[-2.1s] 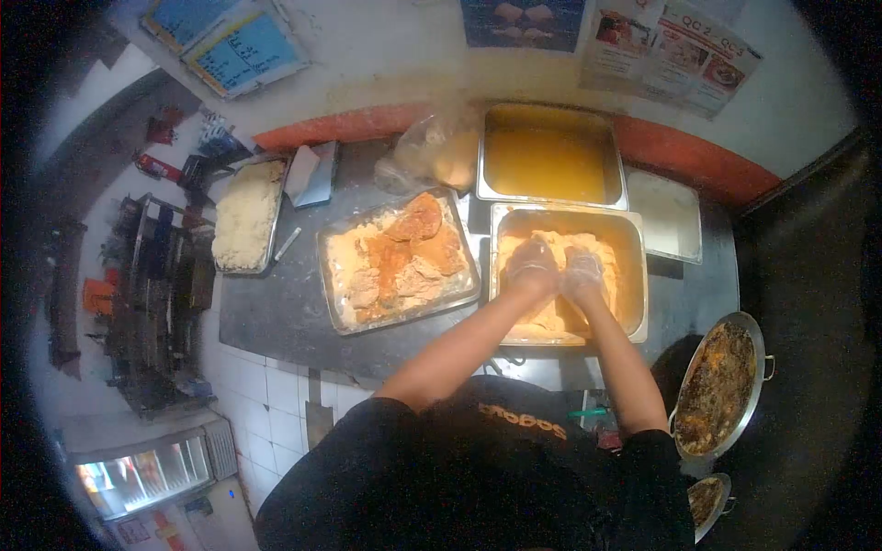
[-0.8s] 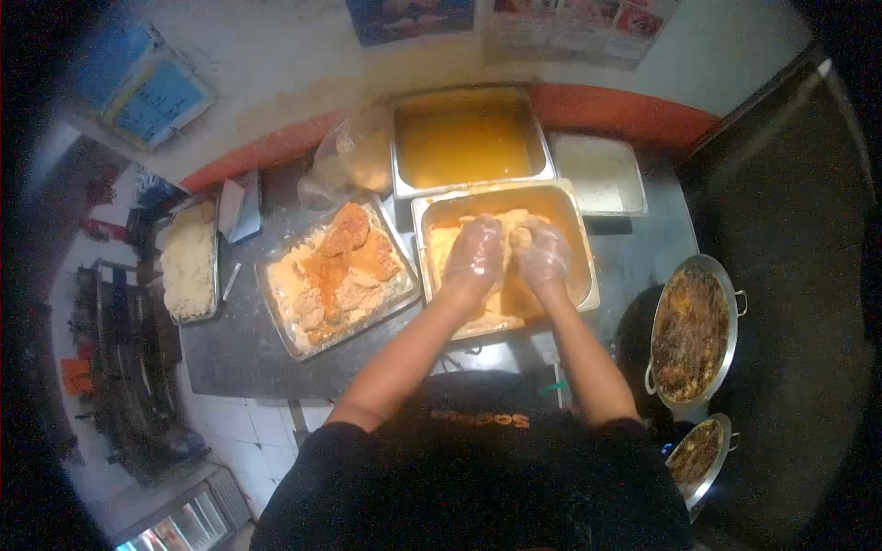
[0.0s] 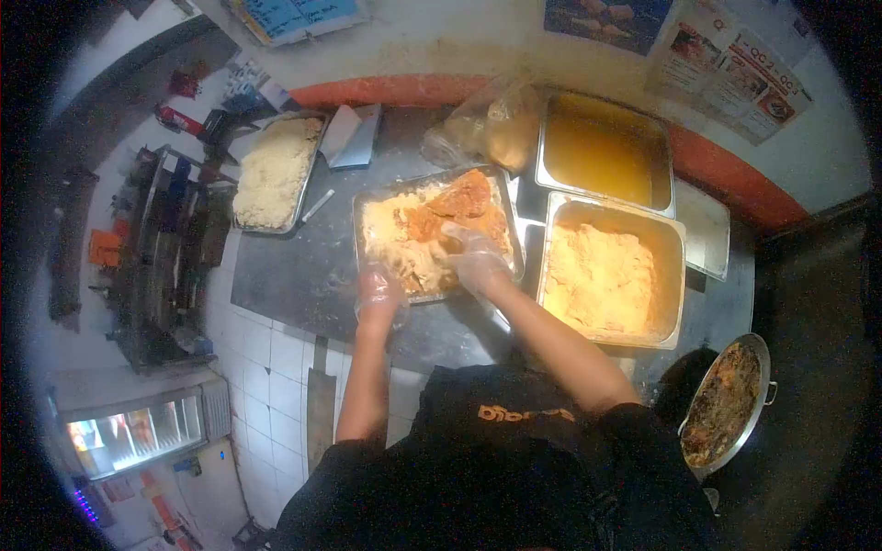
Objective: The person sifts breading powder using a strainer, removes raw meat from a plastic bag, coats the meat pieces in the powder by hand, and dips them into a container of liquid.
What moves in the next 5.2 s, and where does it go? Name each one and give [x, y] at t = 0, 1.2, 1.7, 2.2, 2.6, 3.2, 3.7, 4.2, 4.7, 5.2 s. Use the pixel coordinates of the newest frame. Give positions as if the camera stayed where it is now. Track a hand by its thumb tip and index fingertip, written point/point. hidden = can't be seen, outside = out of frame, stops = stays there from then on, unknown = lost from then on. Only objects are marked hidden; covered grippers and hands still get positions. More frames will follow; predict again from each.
flour-coated chicken piece: hidden hidden [611, 239] [604, 234] [612, 242] [594, 236] [364, 223] hidden hidden hidden
flour-coated chicken piece: hidden hidden [625, 246] [638, 261] [620, 253] [639, 250] [467, 221] [428, 210] stops
left hand: [391, 269]/[383, 252] [598, 252]/[583, 238] [602, 247]/[597, 230] [614, 261]/[612, 254] [616, 258]/[613, 242] [594, 250]/[585, 226] [369, 234]/[358, 220] [411, 260]/[401, 247] [584, 275]/[584, 271] [580, 267]/[580, 261]
right hand: [456, 256]/[455, 242] [613, 254]/[624, 246] [663, 268]/[658, 266] [643, 264]/[641, 266] [639, 257]/[636, 260] [645, 255]/[645, 247] [473, 238]/[472, 222] [608, 275]/[609, 258] [633, 282]/[639, 271] [630, 272]/[635, 271]

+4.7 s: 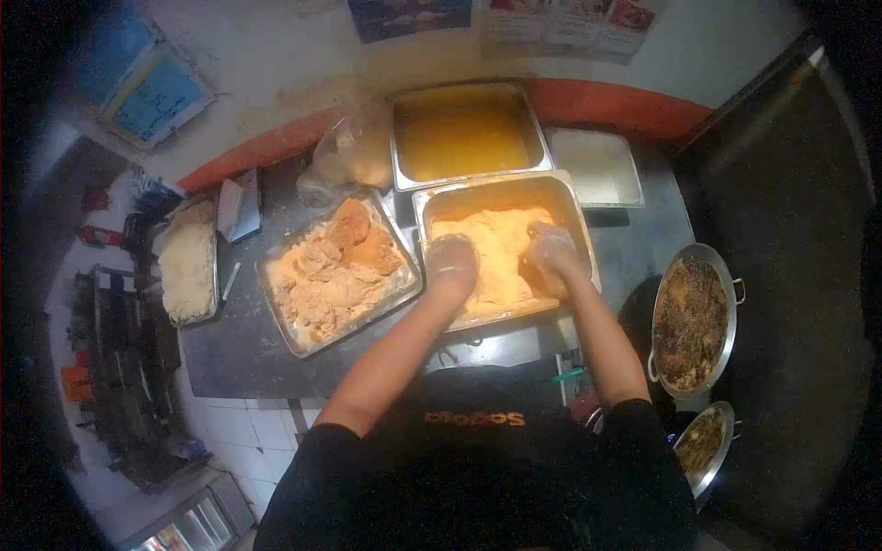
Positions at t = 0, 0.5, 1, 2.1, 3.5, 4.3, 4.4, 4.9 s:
handful of floured chicken pieces: hidden hidden hidden [458, 223] [432, 155] [437, 142] [441, 133] [443, 114]
handful of floured chicken pieces: hidden [531, 224] [519, 228] [499, 228] [541, 223] [484, 146] [477, 144] [491, 131]
left hand: [469, 260]/[470, 255] [469, 253]/[468, 247] [482, 241]/[477, 233] [452, 231]/[440, 220] [426, 170]/[425, 144] [446, 153]/[446, 148] [450, 148]/[449, 143] [448, 120]/[444, 119]
right hand: [531, 246]/[535, 233] [522, 238]/[529, 234] [520, 232]/[522, 213] [495, 244]/[505, 222] [541, 217]/[545, 211] [476, 147]/[481, 145] [476, 143]/[482, 141] [483, 131]/[492, 129]

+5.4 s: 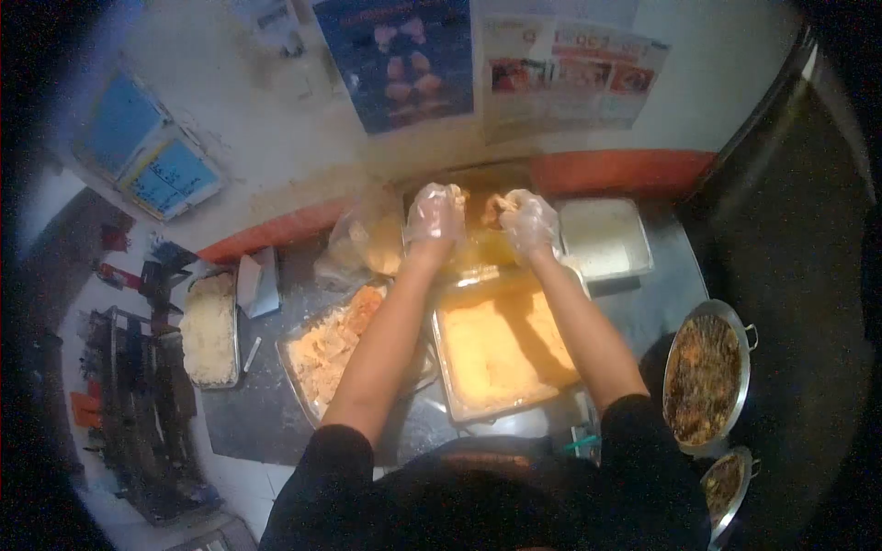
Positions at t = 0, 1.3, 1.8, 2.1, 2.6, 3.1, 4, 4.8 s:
handful of floured chicken pieces: [452, 200] [487, 326] [486, 330] hidden hidden hidden [494, 328] hidden
handful of floured chicken pieces: [498, 209] [549, 323] [549, 323] [549, 323] [549, 323] [549, 323] [549, 323] hidden
flour-coated chicken piece: hidden [520, 374] [538, 363] [546, 359] [534, 353] [538, 348] [546, 338] hidden
left hand: [455, 209]/[449, 207] [486, 340]/[482, 330] [479, 329]/[476, 328] [492, 352]/[491, 349] [481, 358]/[476, 350] [488, 370]/[487, 366] [491, 329]/[490, 323] [461, 239]/[460, 237]
right hand: [501, 206]/[510, 209] [526, 388]/[533, 377] [550, 363]/[543, 344] [551, 366]/[550, 353] [534, 365]/[530, 349] [527, 377]/[529, 374] [552, 337]/[550, 321] [496, 238]/[497, 237]

